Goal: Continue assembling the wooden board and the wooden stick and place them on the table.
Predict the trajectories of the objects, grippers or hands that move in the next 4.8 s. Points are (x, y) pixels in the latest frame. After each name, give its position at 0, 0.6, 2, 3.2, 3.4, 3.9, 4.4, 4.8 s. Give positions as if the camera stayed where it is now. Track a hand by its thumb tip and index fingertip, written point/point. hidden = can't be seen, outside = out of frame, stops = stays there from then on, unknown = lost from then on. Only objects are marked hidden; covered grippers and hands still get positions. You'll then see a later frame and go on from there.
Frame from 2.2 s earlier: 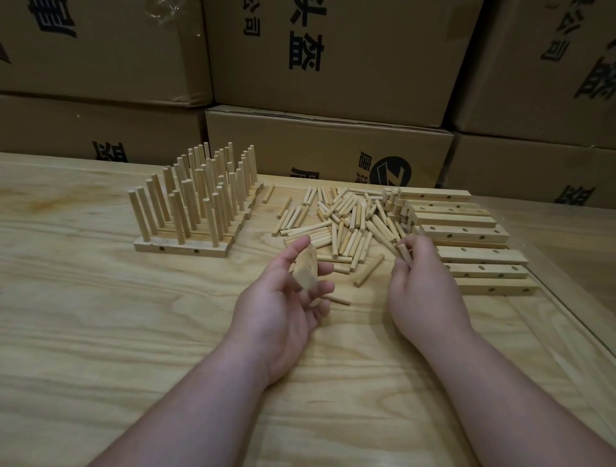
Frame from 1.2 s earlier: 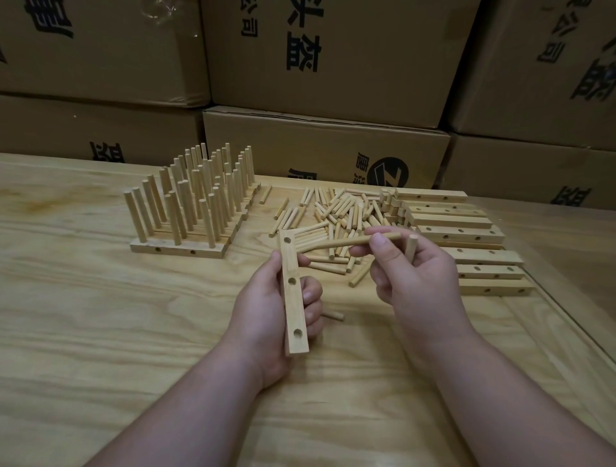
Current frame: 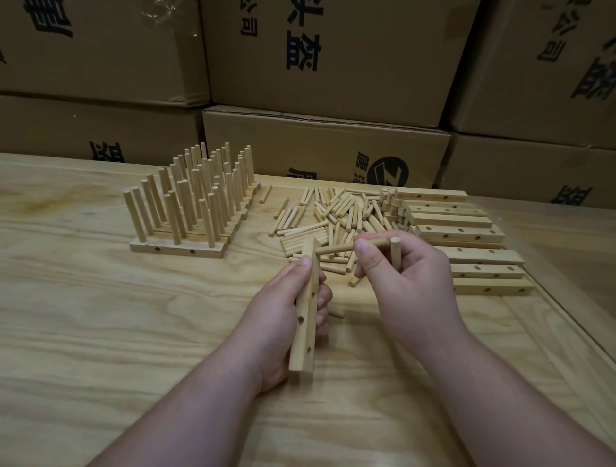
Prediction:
wooden bar with holes: (305, 306) (304, 317) (309, 288) (304, 289) (302, 287) (307, 287) (308, 285) (291, 274)
wooden dowel: (352, 246) (349, 250) (330, 216) (330, 219) (329, 215) (342, 224) (348, 227) (309, 204)
wooden dowel: (396, 253) (390, 255) (384, 269) (344, 263) (343, 260) (349, 273) (350, 277) (326, 244)
left hand: (310, 256)/(325, 276) (306, 265)/(326, 288) (299, 254)/(329, 275) (293, 253)/(319, 277) (290, 249)/(317, 271) (297, 247)/(323, 258) (310, 250)/(325, 255) (272, 239)/(304, 251)
right hand: (359, 240)/(353, 249) (357, 243)/(350, 247) (374, 230)/(348, 241) (333, 248)/(336, 261) (333, 243)/(333, 259) (335, 278)/(334, 273) (336, 270)/(339, 278) (362, 219)/(344, 235)

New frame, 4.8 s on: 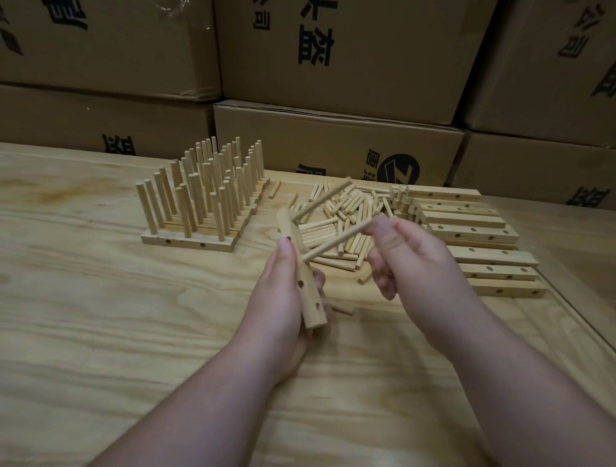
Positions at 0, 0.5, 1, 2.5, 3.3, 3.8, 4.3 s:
wooden bar with holes: (301, 270) (289, 266) (289, 265) (315, 261) (295, 253) (266, 226) hidden
wooden dowel: (321, 199) (300, 196) (305, 198) (298, 192) (273, 191) (231, 164) hidden
wooden dowel: (338, 240) (319, 231) (323, 235) (337, 217) (317, 210) (279, 177) hidden
wooden dowel: (338, 308) (338, 290) (344, 297) (369, 253) (352, 238) (317, 194) hidden
left hand: (283, 234)/(314, 246) (267, 233)/(302, 242) (269, 230)/(304, 240) (301, 236)/(316, 230) (299, 241)/(310, 237) (306, 250)/(340, 253) unknown
right hand: (376, 215)/(357, 231) (353, 294)/(358, 297) (361, 296)/(358, 290) (379, 230)/(379, 229) (335, 283)/(338, 278) (316, 249)/(321, 253) unknown

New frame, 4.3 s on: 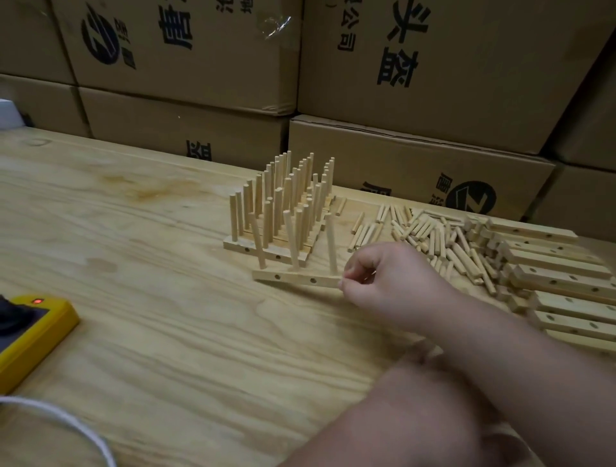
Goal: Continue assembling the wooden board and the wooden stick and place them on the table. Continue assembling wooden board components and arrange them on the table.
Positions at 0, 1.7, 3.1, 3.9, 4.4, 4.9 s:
wooden bar with holes: hidden hidden (507, 333) (467, 316) (436, 329) (406, 336)

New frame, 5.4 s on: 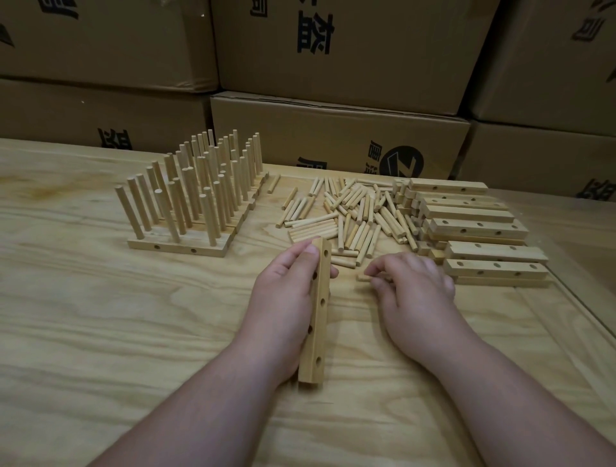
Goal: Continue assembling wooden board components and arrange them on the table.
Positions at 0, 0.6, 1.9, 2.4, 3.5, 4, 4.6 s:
wooden bar with holes: (316, 310) (314, 310) (314, 314) (323, 300) (288, 278) (301, 278) (307, 280)
wooden dowel: (377, 278) (362, 264) (362, 264) (371, 250) (291, 203) (326, 211) (342, 216)
wooden dowel: hidden hidden hidden hidden (357, 272) (359, 246) (348, 263)
left hand: (313, 245)/(324, 239) (309, 244)/(325, 250) (328, 248)/(332, 244) (327, 247)/(333, 234) (265, 230)/(295, 222) (288, 229)/(311, 227) (295, 231)/(319, 231)
right hand: (372, 278)/(367, 277) (362, 272)/(357, 255) (362, 268)/(356, 257) (368, 245)/(364, 243) (389, 247)/(381, 250) (399, 230)/(394, 232) (381, 239)/(379, 239)

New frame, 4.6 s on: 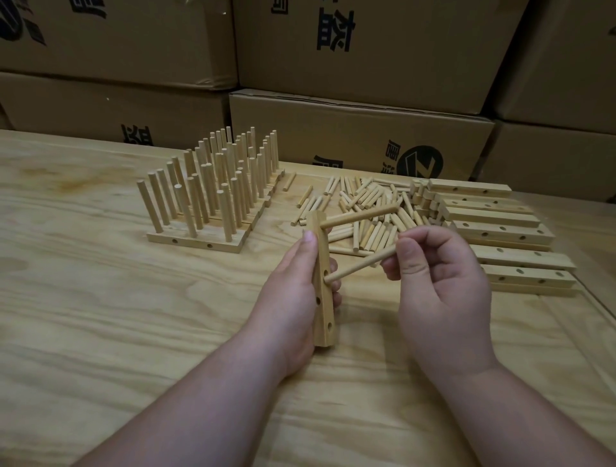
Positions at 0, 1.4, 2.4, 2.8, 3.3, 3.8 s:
wooden bar with holes: (321, 279) (325, 285) (309, 280) (292, 270) (288, 269) (301, 266)
wooden dowel: (359, 216) (375, 231) (332, 211) (303, 200) (298, 200) (337, 207)
wooden dowel: (362, 264) (374, 283) (347, 255) (324, 241) (321, 239) (345, 257)
wooden dowel: (379, 249) (379, 249) (386, 268) (354, 259) (348, 296) (348, 308)
left hand: (311, 229)/(336, 230) (329, 234)/(350, 244) (290, 230)/(324, 234) (264, 222)/(302, 218) (259, 221)/(294, 215) (282, 217)/(315, 214)
right hand: (400, 240)/(397, 240) (413, 231)/(427, 186) (376, 273)/(380, 263) (371, 267)/(366, 270) (346, 301)/(345, 296) (340, 307)/(331, 311)

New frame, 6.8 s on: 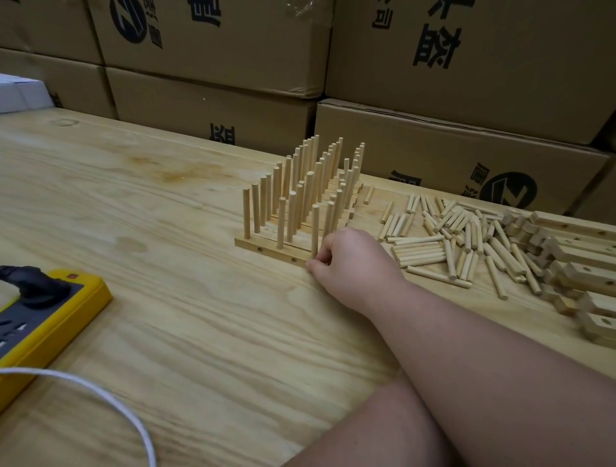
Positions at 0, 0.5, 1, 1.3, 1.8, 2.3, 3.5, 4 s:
wooden bar with holes: outside outside outside outside outside outside (437, 294) (416, 283)

